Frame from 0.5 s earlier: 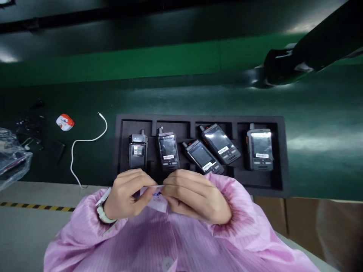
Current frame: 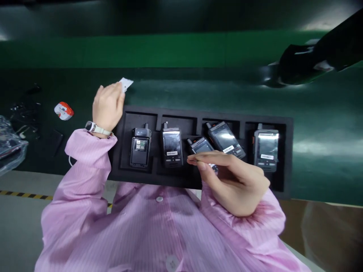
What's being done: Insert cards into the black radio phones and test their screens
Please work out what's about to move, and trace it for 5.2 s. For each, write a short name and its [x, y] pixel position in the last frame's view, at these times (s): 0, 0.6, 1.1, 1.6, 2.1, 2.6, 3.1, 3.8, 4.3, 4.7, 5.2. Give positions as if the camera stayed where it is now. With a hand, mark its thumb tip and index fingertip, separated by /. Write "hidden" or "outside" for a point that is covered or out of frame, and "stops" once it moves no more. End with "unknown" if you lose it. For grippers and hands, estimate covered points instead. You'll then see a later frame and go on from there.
small white packet: [125, 84] [135, 96] stops
tiny black memory card: [188, 160] [157, 161] [150, 168] [150, 171] [158, 157] [151, 130] [162, 137] [208, 126] [200, 128] stops
black radio phone: [141, 148] [141, 148] [141, 148] [141, 148] [141, 148] [144, 146] [139, 144] [195, 126] [199, 126] stops
left hand: [126, 94]/[124, 84] [157, 163]/[157, 166] [148, 166]/[152, 173] [148, 166]/[152, 175] [143, 163]/[142, 158] [155, 162]/[141, 140] [151, 158]/[127, 122] [207, 142]/[191, 95] [209, 143]/[196, 96] [209, 142]/[197, 96] [213, 141]/[199, 93]
right hand: [195, 164]/[194, 165] [160, 167]/[156, 166] [150, 172]/[148, 166] [152, 174]/[149, 171] [159, 157]/[157, 160] [155, 137]/[154, 140] [157, 137]/[164, 137] [210, 123]/[207, 127] [203, 126]/[202, 129] [205, 127]/[202, 132] [206, 128]/[203, 132]

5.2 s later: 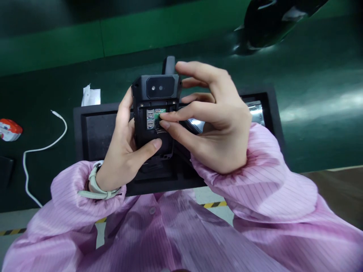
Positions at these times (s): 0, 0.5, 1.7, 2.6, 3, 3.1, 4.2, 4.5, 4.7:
tiny black memory card: [159, 122] [156, 125] [156, 127] [150, 125] [160, 129] [161, 129] [164, 130] stops
black radio phone: [157, 117] [152, 118] [151, 120] [147, 120] [158, 124] [159, 125] [162, 125] stops
left hand: [173, 138]/[144, 77] [166, 143]/[132, 82] [162, 150]/[134, 79] [159, 147]/[131, 78] [169, 153]/[145, 79] [171, 155]/[148, 80] [173, 154]/[153, 83] [173, 154]/[154, 84] [171, 151]/[153, 86]
right hand: [165, 121]/[162, 127] [173, 132]/[163, 136] [171, 136]/[158, 143] [164, 140]/[150, 135] [165, 130]/[163, 71] [165, 131]/[164, 73] [165, 130]/[161, 73] [162, 133]/[158, 77] [163, 132]/[157, 80]

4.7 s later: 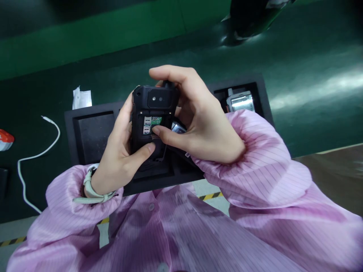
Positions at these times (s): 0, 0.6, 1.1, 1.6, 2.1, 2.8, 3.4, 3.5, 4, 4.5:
tiny black memory card: [153, 130] [153, 131] [153, 131] [154, 133] [156, 135] [157, 136] [159, 137] [159, 137] hidden hidden
black radio phone: [152, 123] [151, 124] [152, 125] [153, 129] [154, 129] [156, 129] stops
left hand: [162, 149]/[140, 85] [159, 149]/[138, 82] [157, 144]/[138, 83] [159, 145]/[149, 94] [161, 147]/[143, 88] [164, 151]/[151, 91] [165, 152]/[151, 93] [165, 152]/[152, 92] [167, 153]/[152, 88] [169, 158]/[157, 92]
right hand: [154, 130]/[141, 79] [155, 133]/[140, 80] [151, 132]/[145, 82] [152, 133]/[154, 103] [156, 138]/[148, 99] [153, 137]/[152, 99] [155, 140]/[154, 104] [155, 136]/[154, 102] [156, 138]/[154, 101] [158, 139]/[155, 101]

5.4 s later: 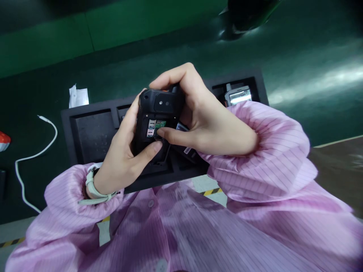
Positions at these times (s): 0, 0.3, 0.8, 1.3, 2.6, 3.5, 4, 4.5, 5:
black radio phone: [157, 125] [157, 125] [153, 125] [149, 123] [148, 121] [146, 121] [127, 126] [102, 161] [106, 159]
black battery pack: [2, 184] [2, 184] [2, 184] [2, 184] [2, 184] [2, 184] [2, 184] [2, 184] outside
left hand: [165, 150]/[150, 84] [166, 151]/[152, 87] [162, 147]/[149, 85] [156, 139]/[141, 88] [147, 139]/[131, 81] [147, 133]/[131, 82] [126, 125]/[112, 104] [98, 162]/[84, 146] outside
right hand: [156, 136]/[151, 95] [155, 136]/[151, 96] [163, 137]/[145, 84] [148, 134]/[153, 49] [144, 129]/[155, 49] [146, 125]/[148, 51] [143, 135]/[136, 76] [134, 166]/[123, 156] [135, 201]/[123, 190]

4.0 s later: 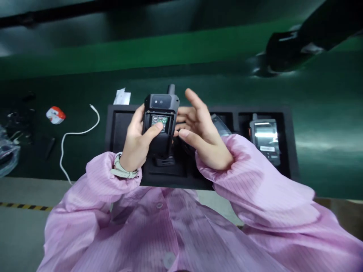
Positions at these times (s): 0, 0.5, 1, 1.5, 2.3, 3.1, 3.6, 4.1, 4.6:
black radio phone: [159, 125] [125, 150] [129, 149] [129, 149] [129, 149] [129, 149] [129, 149] [128, 147] [132, 145]
black battery pack: [48, 147] [48, 147] [48, 145] [27, 147] [121, 149] [124, 155] [128, 150] [128, 149] [133, 148]
left hand: [163, 122]/[154, 105] [126, 149]/[117, 133] [58, 150]/[48, 138] [32, 171]/[33, 146] [127, 154]/[114, 144] [127, 160]/[110, 148] [138, 153]/[119, 146] [127, 150]/[119, 135] [130, 149]/[119, 134]
right hand: [177, 132]/[183, 88] [155, 159]/[146, 149] [152, 185]/[143, 174] [153, 187]/[143, 179] [152, 171]/[142, 166] [155, 170]/[146, 168] [155, 171]/[144, 167] [126, 167]/[135, 145] [132, 174]/[146, 146]

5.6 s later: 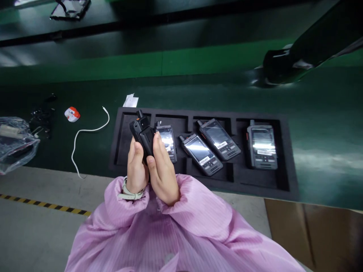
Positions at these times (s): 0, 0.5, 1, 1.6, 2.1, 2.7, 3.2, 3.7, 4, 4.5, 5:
black radio phone: [143, 141] [146, 139] [140, 138] [127, 175] [130, 180] [157, 132] [168, 113] [169, 110] [165, 105] [179, 106] [173, 108]
black battery pack: [147, 144] [151, 144] [144, 145] [137, 168] [135, 175] [158, 134] [166, 120] [166, 119] [166, 110] hidden hidden
left hand: [138, 140]/[145, 126] [139, 143]/[144, 126] [131, 136]/[143, 127] [122, 156]/[126, 138] [126, 154]/[135, 145] [157, 107]/[168, 106] [173, 120]/[168, 96] [173, 116]/[171, 96] [174, 114]/[162, 88] [171, 109]/[167, 95] [169, 112]/[168, 99]
right hand: [148, 157]/[155, 132] [152, 162]/[161, 137] [142, 168]/[152, 136] [133, 192]/[130, 157] [122, 197]/[119, 157] [142, 148]/[147, 103] [166, 116]/[180, 86] [171, 108]/[183, 94] [162, 114]/[167, 101] [175, 106]/[174, 98] [171, 108]/[168, 105]

